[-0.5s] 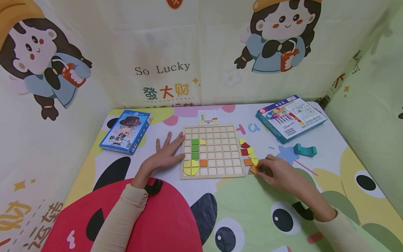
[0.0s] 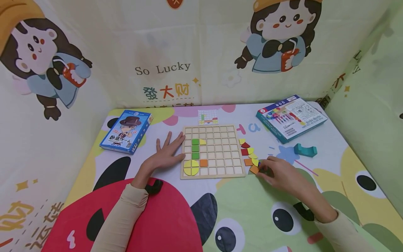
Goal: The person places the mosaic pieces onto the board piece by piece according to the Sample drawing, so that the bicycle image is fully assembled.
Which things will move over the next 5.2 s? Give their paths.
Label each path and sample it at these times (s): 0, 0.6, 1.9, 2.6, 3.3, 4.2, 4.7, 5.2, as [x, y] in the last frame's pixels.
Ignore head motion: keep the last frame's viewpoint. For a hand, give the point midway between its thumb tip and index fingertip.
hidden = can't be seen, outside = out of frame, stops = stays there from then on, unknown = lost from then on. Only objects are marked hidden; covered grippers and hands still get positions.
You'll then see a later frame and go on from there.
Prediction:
orange square tile: [254, 169] [254, 170] [245, 166] [234, 163] [227, 162] [216, 163] [212, 163] [212, 163]
right hand: [259, 176] [257, 177] [249, 171] [237, 167] [230, 167] [218, 167] [214, 168] [214, 167]

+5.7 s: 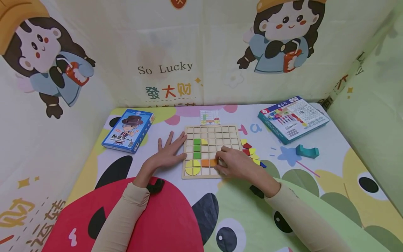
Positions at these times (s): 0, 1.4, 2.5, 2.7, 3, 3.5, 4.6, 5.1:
orange square tile: hidden [249, 162] [249, 165] [249, 166] [249, 165] [250, 166] [240, 163] [230, 163]
right hand: [215, 167] [249, 165] [251, 169] [252, 169] [252, 170] [252, 170] [242, 167] [232, 167]

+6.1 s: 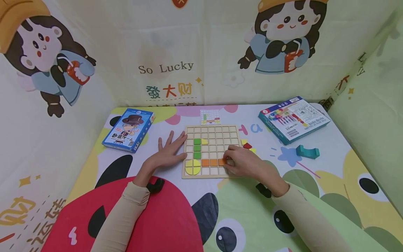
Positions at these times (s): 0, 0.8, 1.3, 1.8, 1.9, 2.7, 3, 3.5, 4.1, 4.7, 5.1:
right hand: [224, 167] [224, 166] [237, 156] [244, 153] [245, 152] [250, 150] [255, 150] [263, 157] [264, 170] stops

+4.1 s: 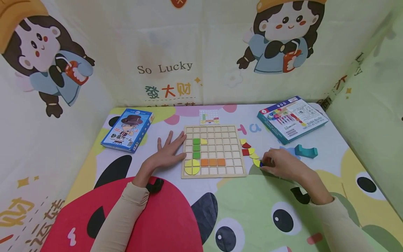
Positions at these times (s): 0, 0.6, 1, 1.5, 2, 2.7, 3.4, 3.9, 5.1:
blue semicircle tile: [262, 165] [262, 164] [262, 163] [253, 162] [240, 164] [225, 167] [214, 168] stops
right hand: [263, 169] [264, 169] [264, 168] [254, 167] [241, 170] [225, 172] [214, 173] [213, 174] [220, 173]

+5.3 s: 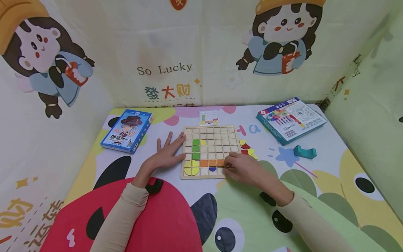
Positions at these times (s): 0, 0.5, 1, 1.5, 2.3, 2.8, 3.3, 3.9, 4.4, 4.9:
yellow quarter-circle tile: [256, 163] [256, 163] [256, 163] [255, 163] [253, 165] [252, 167] [252, 167] [250, 165] [239, 164] [230, 163]
right hand: [224, 172] [235, 169] [250, 166] [255, 168] [254, 169] [254, 170] [255, 170] [253, 169] [241, 168] [233, 166]

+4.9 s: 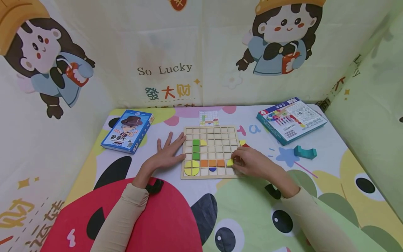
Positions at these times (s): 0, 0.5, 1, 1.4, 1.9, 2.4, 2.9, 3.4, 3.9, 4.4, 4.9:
right hand: [233, 166] [232, 167] [236, 162] [247, 159] [254, 160] [252, 160] [252, 160] [252, 162] [253, 163] [256, 164] [253, 163]

